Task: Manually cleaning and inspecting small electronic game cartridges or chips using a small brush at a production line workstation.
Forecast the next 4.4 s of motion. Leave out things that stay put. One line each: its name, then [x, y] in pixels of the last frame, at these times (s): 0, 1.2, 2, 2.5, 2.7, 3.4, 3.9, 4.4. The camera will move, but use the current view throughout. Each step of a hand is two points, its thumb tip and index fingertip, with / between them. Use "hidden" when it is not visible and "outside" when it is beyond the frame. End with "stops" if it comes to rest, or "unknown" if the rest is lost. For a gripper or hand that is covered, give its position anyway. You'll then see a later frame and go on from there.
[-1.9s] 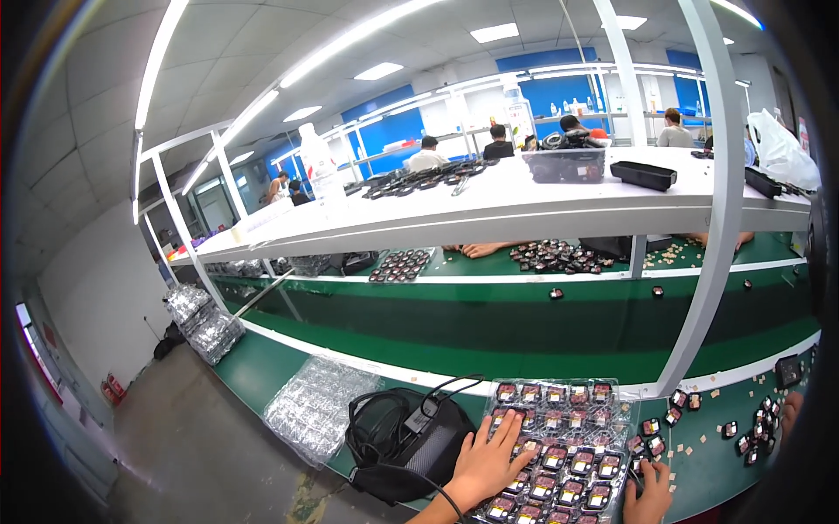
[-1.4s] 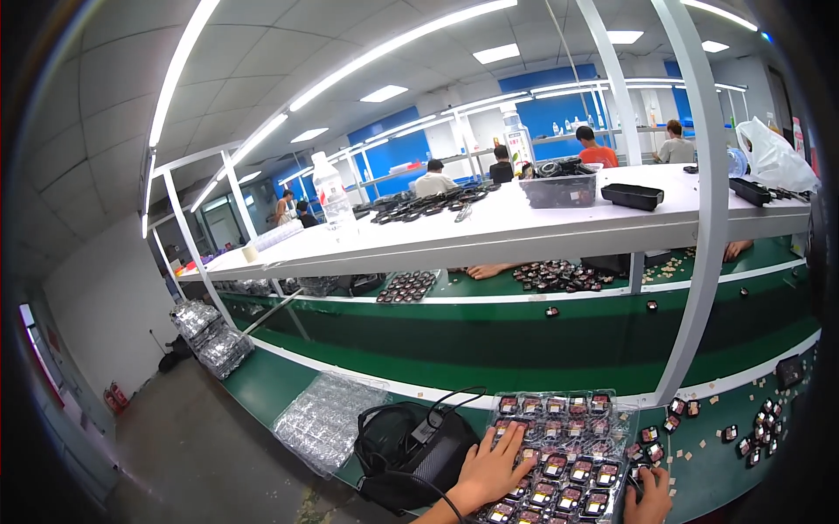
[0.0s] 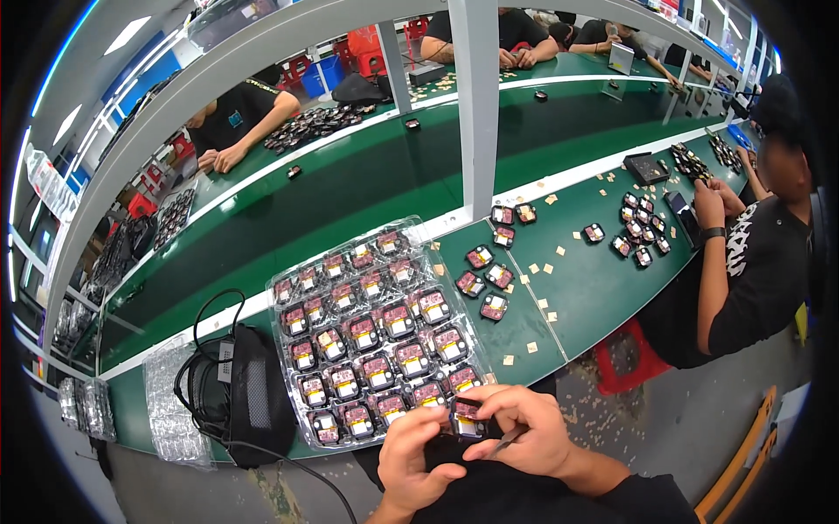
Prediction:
small black module with pink circuit board: [468, 418] [421, 423] [422, 424] [420, 425] [419, 424] [421, 428] [376, 423] [311, 326]
metal tweezers: [505, 441] [444, 413] [445, 414] [445, 417] [446, 416] [443, 418] [512, 325] [499, 327]
left hand: [462, 469]/[430, 415] [434, 449]/[405, 405] [439, 449]/[409, 404] [425, 445]/[406, 404] [426, 446]/[406, 404] [437, 447]/[408, 406] [401, 444]/[356, 404] [333, 323]/[316, 316]
right hand: [462, 457]/[480, 410] [468, 423]/[456, 407] [460, 420]/[453, 408] [461, 421]/[453, 408] [463, 420]/[455, 408] [460, 424]/[452, 413] [509, 335]/[511, 319] [500, 333]/[505, 315]

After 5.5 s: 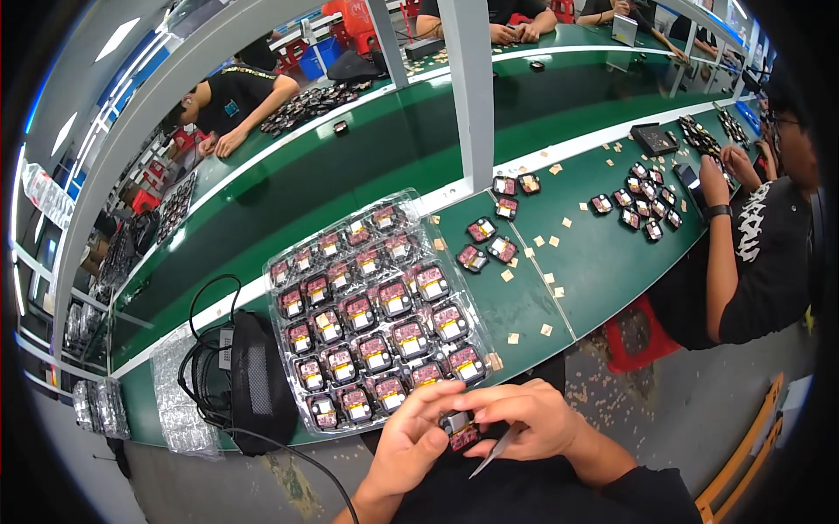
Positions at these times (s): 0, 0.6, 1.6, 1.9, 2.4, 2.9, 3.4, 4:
small black module with pink circuit board: [460, 430] [431, 414] [435, 413] [389, 407] [342, 280] stops
small black module with pink circuit board: [472, 259] [472, 259] [472, 259] [472, 259] [472, 259] [484, 283] [508, 343] [469, 406]
metal tweezers: [494, 452] [458, 403] [452, 403] [505, 304] [488, 302] [480, 303] [490, 336] [505, 391]
left hand: [437, 433]/[455, 386] [425, 437]/[417, 386] [433, 436]/[423, 382] [402, 431]/[371, 380] [347, 291]/[332, 285] [376, 329]/[370, 303] [463, 415]/[448, 385] [452, 427]/[449, 390]
right hand: [467, 452]/[478, 410] [467, 413]/[475, 396] [466, 408]/[472, 397] [497, 319]/[505, 296] [484, 313]/[494, 289] [480, 315]/[490, 290] [503, 363]/[521, 329] [479, 412]/[478, 385]

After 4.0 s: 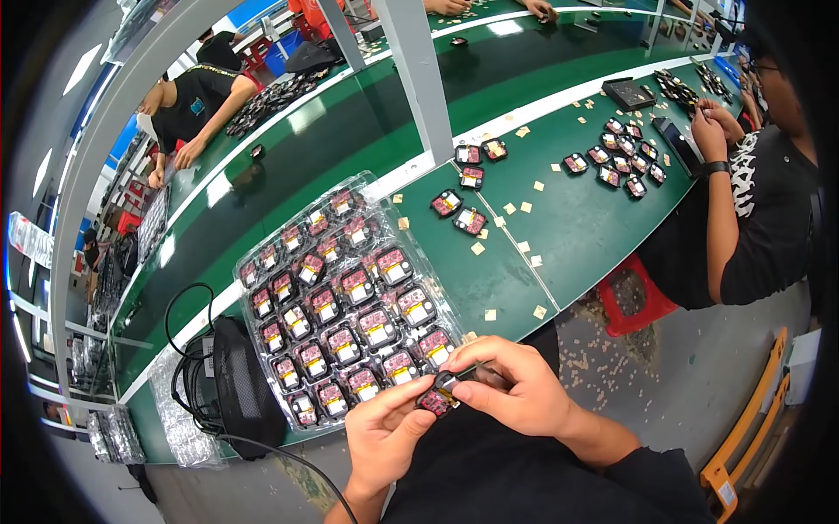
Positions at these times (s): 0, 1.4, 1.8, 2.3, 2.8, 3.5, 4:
small black module with pink circuit board: [439, 394] [405, 402] stops
metal tweezers: [482, 375] [434, 386] [436, 387] stops
left hand: [428, 416]/[423, 377] [409, 426]/[390, 374] [416, 426]/[392, 376] [415, 426]/[389, 372] [410, 428]/[394, 372] [425, 425]/[396, 371] [423, 424]/[396, 366]
right hand: [456, 398]/[453, 369] [463, 395]/[448, 378] [451, 393]/[449, 380] [462, 389]/[448, 377] [466, 390]/[452, 381] [470, 391]/[452, 379] [473, 389]/[454, 378]

